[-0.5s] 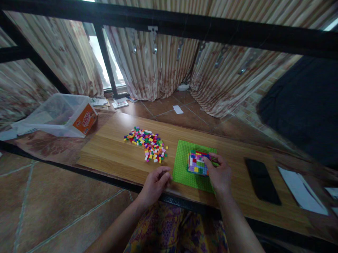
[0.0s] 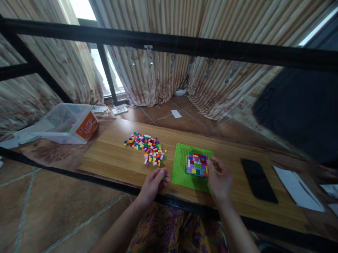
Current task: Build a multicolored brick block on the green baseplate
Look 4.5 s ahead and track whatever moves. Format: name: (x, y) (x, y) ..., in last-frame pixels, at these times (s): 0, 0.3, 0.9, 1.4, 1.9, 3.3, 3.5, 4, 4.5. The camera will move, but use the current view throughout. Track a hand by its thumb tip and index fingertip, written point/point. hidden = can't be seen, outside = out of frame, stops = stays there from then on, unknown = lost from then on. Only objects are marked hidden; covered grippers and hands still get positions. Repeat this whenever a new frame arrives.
small green brick: hidden (163, 176) (179, 171) (193, 167) (203, 161) (203, 158) hidden hidden hidden
left hand: (166, 170)/(169, 171) (158, 167)/(166, 169) (161, 170)/(168, 169) (164, 171)/(170, 172) (165, 172)/(170, 172) (168, 174)/(170, 173) (166, 175)/(168, 174) (156, 174)/(156, 172) (154, 175)/(157, 172)
right hand: (208, 162)/(208, 159) (178, 179)/(174, 176) (166, 176)/(163, 176) (194, 169)/(192, 168) (204, 162)/(203, 162) (203, 159)/(204, 155) (207, 158)/(206, 154) (182, 160)/(177, 158) (166, 150)/(164, 153)

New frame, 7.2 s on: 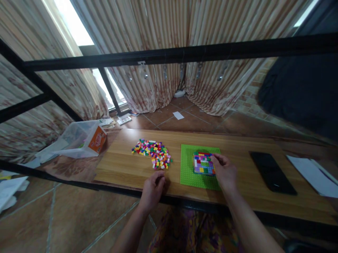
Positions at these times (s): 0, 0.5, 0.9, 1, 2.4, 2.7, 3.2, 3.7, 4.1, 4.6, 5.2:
small pale pink brick: hidden (170, 161) (169, 162) (168, 162) (214, 159) (216, 159) (214, 158) hidden hidden hidden hidden
right hand: (211, 156)/(212, 155) (179, 168)/(175, 166) (170, 166)/(166, 166) (170, 166)/(166, 166) (215, 160)/(213, 159) (216, 159)/(215, 158) (214, 157)/(213, 159) (223, 161)/(216, 162) (228, 179)/(223, 177) (226, 179)/(223, 177) (227, 180)/(226, 178)

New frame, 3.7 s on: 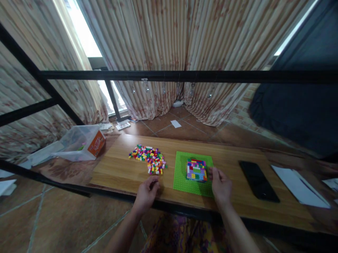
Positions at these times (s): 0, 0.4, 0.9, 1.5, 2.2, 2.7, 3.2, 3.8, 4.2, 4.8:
pile of loose multicolored bricks: (150, 157) (150, 157) (150, 157) (150, 157) (149, 158) (152, 171) (161, 166) stops
long white brick: (149, 147) (149, 147) (149, 147) (149, 147) (149, 147) (149, 147) (149, 147) (159, 152) (167, 155) (192, 163)
left hand: (159, 183)/(160, 180) (159, 182)/(160, 180) (159, 182)/(160, 180) (159, 183)/(162, 182) (146, 148)/(147, 144) (152, 156)/(157, 156) (153, 148)/(154, 144) (158, 153)/(160, 155) (166, 156)/(168, 157) (187, 161)/(187, 165)
right hand: (214, 169)/(209, 170) (219, 186)/(215, 184) (217, 186)/(214, 184) (218, 187)/(218, 186) (149, 154)/(154, 146) (154, 160)/(154, 156) (167, 170)/(163, 167) (175, 169)/(169, 167) (184, 166)/(178, 163) (195, 165)/(193, 164)

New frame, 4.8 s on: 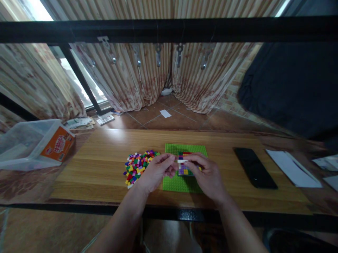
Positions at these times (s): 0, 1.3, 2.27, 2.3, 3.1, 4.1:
long white brick: (182, 161) (194, 160) (190, 160) (190, 160) (194, 160) (194, 160)
left hand: (177, 157)/(177, 162) (181, 161)/(180, 161) (182, 162)/(182, 164) (182, 162)/(182, 165) (167, 156)/(168, 157) (156, 158)/(160, 157)
right hand: (187, 161)/(184, 160) (196, 160)/(198, 160) (195, 160)/(199, 161) (195, 160)/(199, 161) (206, 150)/(206, 154) (198, 151)/(198, 155)

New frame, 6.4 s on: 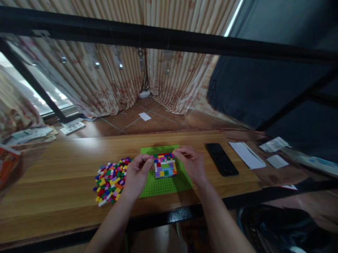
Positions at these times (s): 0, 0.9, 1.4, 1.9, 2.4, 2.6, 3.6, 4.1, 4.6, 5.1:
small magenta brick: (173, 153) (164, 163) (166, 162) hidden hidden hidden hidden hidden hidden hidden
small lime green brick: hidden hidden hidden (153, 162) (159, 164) (159, 164) (163, 165) (162, 164) hidden hidden
left hand: (155, 159)/(154, 162) (154, 162)/(154, 164) (154, 163)/(154, 164) (155, 165)/(156, 165) (160, 167)/(159, 166) (161, 168)/(160, 168) (152, 165)/(153, 164) (152, 166)/(152, 166) (153, 167)/(152, 165) (156, 167)/(153, 163)
right hand: (176, 153)/(175, 154) (165, 164)/(165, 163) (165, 162)/(167, 162) unknown

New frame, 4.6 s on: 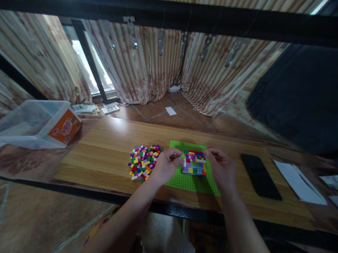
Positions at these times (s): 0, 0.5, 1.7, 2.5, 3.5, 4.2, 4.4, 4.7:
small light-colored brick: (183, 156) (187, 157) (190, 159) (190, 158) hidden hidden hidden hidden
left hand: (184, 159)/(183, 157) (191, 160)/(187, 155) (179, 160)/(184, 158) (184, 159)/(190, 160) (186, 155)/(186, 154) (184, 152)/(185, 152) (180, 148)/(183, 152) (188, 154)/(185, 151)

